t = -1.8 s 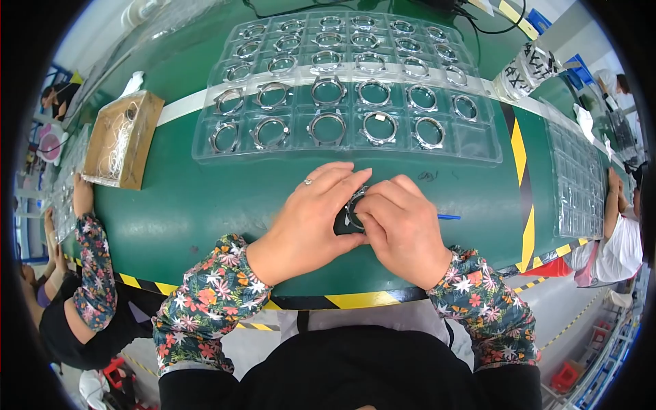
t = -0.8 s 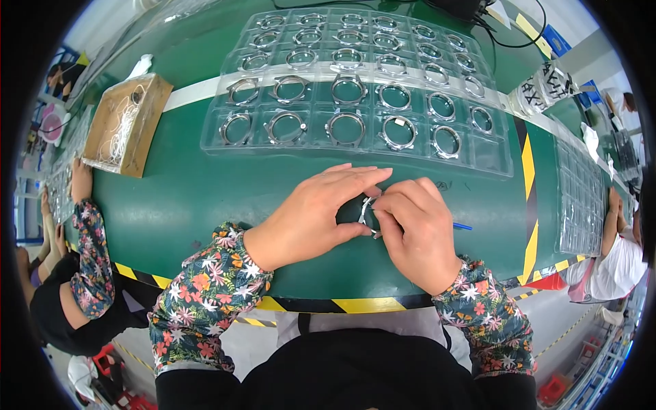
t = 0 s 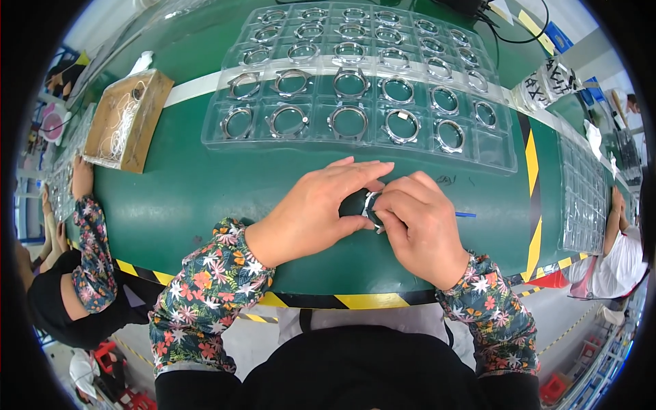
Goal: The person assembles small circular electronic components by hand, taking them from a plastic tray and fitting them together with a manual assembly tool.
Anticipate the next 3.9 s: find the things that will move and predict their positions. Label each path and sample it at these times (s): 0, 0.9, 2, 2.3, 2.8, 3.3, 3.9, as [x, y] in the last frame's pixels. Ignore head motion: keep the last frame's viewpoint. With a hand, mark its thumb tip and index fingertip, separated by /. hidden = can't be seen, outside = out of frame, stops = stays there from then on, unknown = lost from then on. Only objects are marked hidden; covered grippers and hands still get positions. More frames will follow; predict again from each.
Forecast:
thin blue-handled hand tool: [427, 213] [429, 212] [428, 212] [428, 213] [428, 213] [429, 214] [419, 201]
right hand: [391, 211]/[390, 210] [393, 209]/[390, 205] [390, 211]/[389, 207] [391, 213]/[388, 211] [391, 211]/[388, 209] [392, 215]/[389, 214] [387, 226]/[369, 209]

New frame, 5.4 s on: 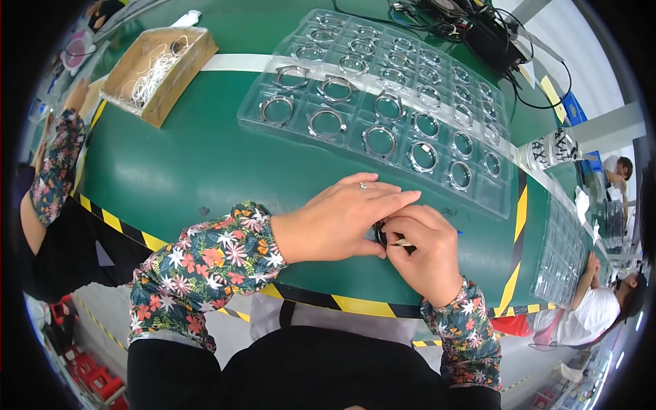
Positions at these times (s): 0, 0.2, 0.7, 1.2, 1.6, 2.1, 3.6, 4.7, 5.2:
thin blue-handled hand tool: [420, 241] [420, 246] [434, 259] [484, 232] [476, 233] [475, 226] [439, 240] stops
right hand: [399, 239]/[396, 230] [400, 242]/[398, 235] [416, 260]/[411, 257] [463, 212]/[462, 206] [452, 219]/[454, 215] [456, 216]/[460, 205] [406, 233]/[407, 232] stops

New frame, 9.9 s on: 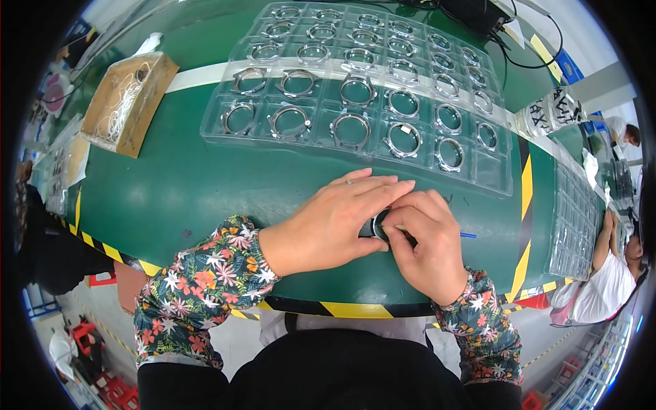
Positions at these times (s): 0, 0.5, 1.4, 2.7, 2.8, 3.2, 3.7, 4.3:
silver metal watch case: [386, 226] [386, 227] [358, 217] [378, 220] stops
thin blue-handled hand tool: hidden hidden [413, 222] [433, 239] [433, 236] [427, 228] stops

